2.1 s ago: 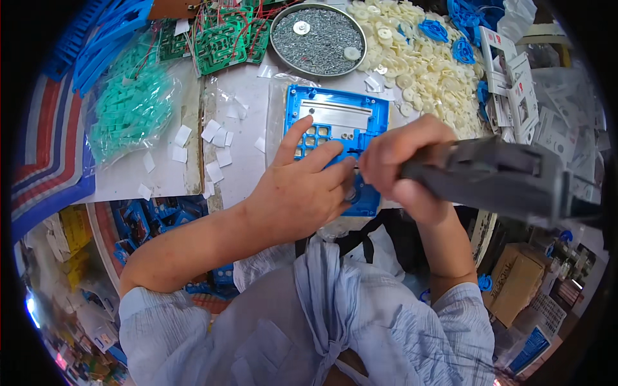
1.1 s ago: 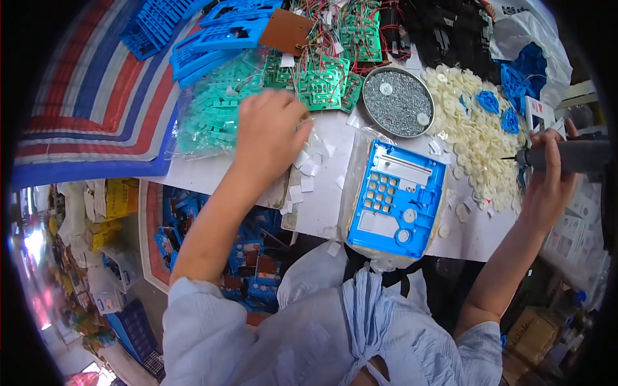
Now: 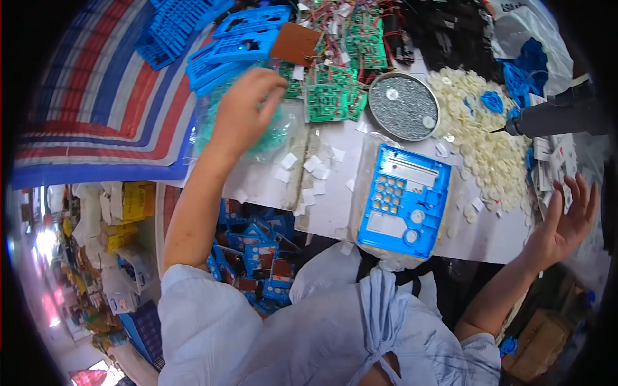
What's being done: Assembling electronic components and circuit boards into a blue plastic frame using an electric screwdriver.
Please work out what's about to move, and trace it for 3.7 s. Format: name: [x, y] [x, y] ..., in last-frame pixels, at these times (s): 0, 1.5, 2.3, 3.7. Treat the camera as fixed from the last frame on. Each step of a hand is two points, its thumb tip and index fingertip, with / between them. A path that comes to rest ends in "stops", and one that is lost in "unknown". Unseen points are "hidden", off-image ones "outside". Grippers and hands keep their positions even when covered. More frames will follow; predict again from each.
left hand: [281, 97]/[285, 88] [352, 229]/[366, 218] [355, 232]/[374, 214] [327, 117]/[312, 86]
right hand: [561, 191]/[590, 181] [391, 200]/[384, 174] [395, 195]/[390, 168] [431, 219]/[435, 200]

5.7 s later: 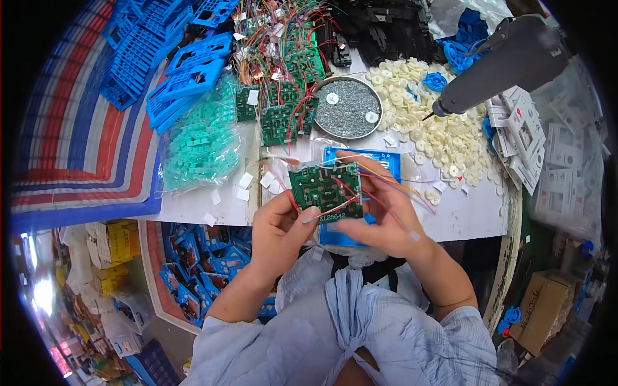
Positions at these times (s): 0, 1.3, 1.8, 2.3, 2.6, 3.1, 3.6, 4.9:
brown and green circuit board with wires: [326, 192] [360, 208] [346, 173] [333, 172] [270, 175] [280, 202] [294, 194] [352, 208]
left hand: [313, 215]/[319, 196] [319, 205]/[308, 182] [284, 178]/[280, 158] [327, 227]/[339, 202] [260, 192]/[276, 173] [267, 207]/[286, 174] [282, 207]/[290, 179] [331, 268]/[339, 229]
right hand: [343, 212]/[339, 158] [329, 226]/[326, 216] [372, 190]/[353, 171] [341, 207]/[335, 182] [334, 232]/[331, 210] [321, 235]/[312, 202] [350, 191]/[346, 191] [364, 205]/[358, 194]

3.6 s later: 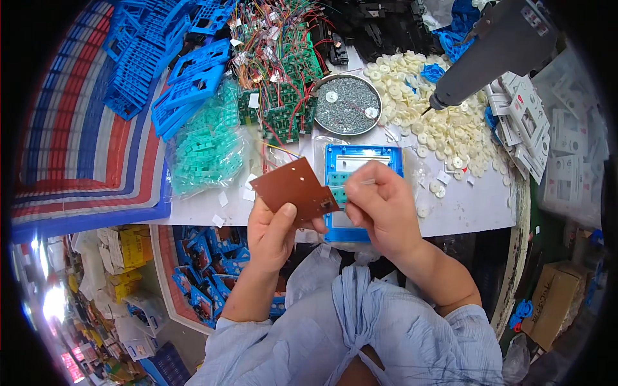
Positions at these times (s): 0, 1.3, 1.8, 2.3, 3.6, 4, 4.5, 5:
dark gray electric screwdriver: [492, 56] [492, 56] [492, 56] [492, 56] [492, 56] [494, 83] [420, 177] [411, 171]
brown and green circuit board with wires: [295, 192] [358, 205] [351, 189] stops
left hand: [285, 206]/[292, 178] [337, 265]/[344, 226] [337, 283]/[342, 243] [344, 250]/[346, 208] [353, 94]/[346, 92] [357, 88]/[352, 88] [351, 213]/[340, 215] [347, 209]/[346, 207]
right hand: [349, 187]/[346, 187] [367, 201]/[361, 190] [351, 181]/[354, 168] [359, 225]/[353, 184] [367, 234]/[366, 189] [496, 91]/[476, 51] [428, 232]/[428, 161] [406, 230]/[409, 171]

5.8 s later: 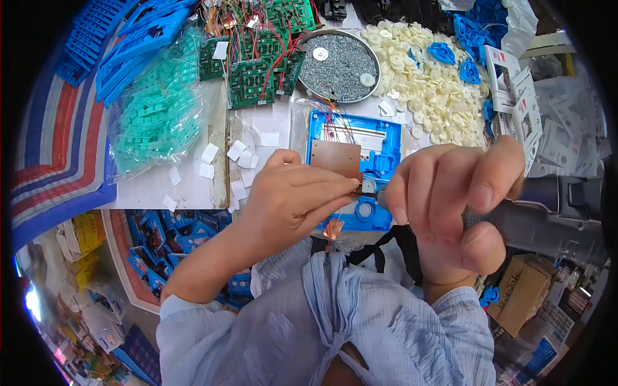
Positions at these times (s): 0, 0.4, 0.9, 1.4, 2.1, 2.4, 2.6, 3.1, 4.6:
dark gray electric screwdriver: [507, 209] [508, 216] [480, 157] [459, 151] [508, 175] [470, 195] [465, 207] [469, 209] [454, 107]
left hand: [344, 203]/[349, 189] [348, 209]/[346, 205] [326, 200]/[319, 196] [325, 199]/[321, 195] [339, 81]/[340, 67] [325, 61]/[325, 63] [342, 62]/[331, 61] [322, 172]/[314, 164] [321, 223]/[320, 205]
right hand: [475, 256]/[484, 183] [475, 267]/[481, 193] [394, 149]/[401, 123] [354, 158]/[373, 135] [444, 190]/[438, 142] [370, 212]/[381, 169] [355, 224]/[369, 187] [353, 231]/[369, 201] [344, 136]/[345, 102]

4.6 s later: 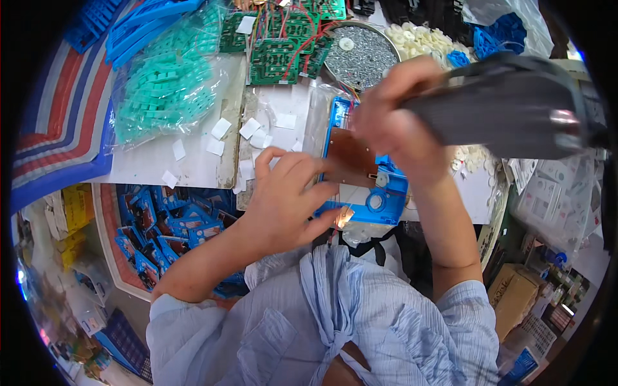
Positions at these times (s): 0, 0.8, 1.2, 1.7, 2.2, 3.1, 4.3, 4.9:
dark gray electric screwdriver: [478, 111] [515, 105] stops
left hand: [330, 212]/[332, 193] [321, 231]/[324, 209] [324, 211]/[333, 203] [337, 184]/[343, 166] [338, 181]/[339, 177] [345, 185]/[352, 179] [329, 194]/[345, 186] [318, 206]/[323, 204]
right hand: [383, 121]/[385, 89] [363, 217]/[358, 199] [354, 207]/[344, 188] [359, 177]/[356, 171] [362, 171]/[358, 164] [361, 188]/[368, 180] [358, 201]/[360, 190] [343, 223]/[346, 200]

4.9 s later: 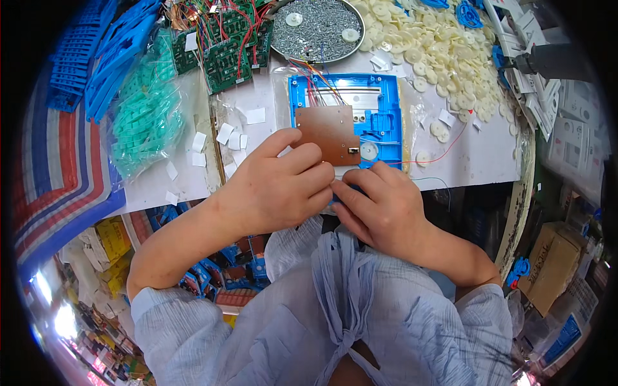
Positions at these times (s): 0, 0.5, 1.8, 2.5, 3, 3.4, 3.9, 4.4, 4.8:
small white backing paper: hidden [327, 175] [208, 137] stops
left hand: [308, 195]/[311, 192] [303, 182]/[308, 172] [299, 134]/[304, 151] [338, 198]/[354, 187] [309, 216]/[320, 186] [301, 214]/[322, 186] [342, 211]/[355, 200] [341, 210]/[351, 201] [341, 214]/[378, 204]
right hand: [341, 207]/[335, 182] [340, 219]/[336, 184] [345, 216]/[313, 175] [366, 191]/[362, 163] [386, 185]/[394, 175] [384, 208]/[387, 194] [387, 217]/[386, 203] [380, 210]/[382, 200] [384, 206]/[384, 193]

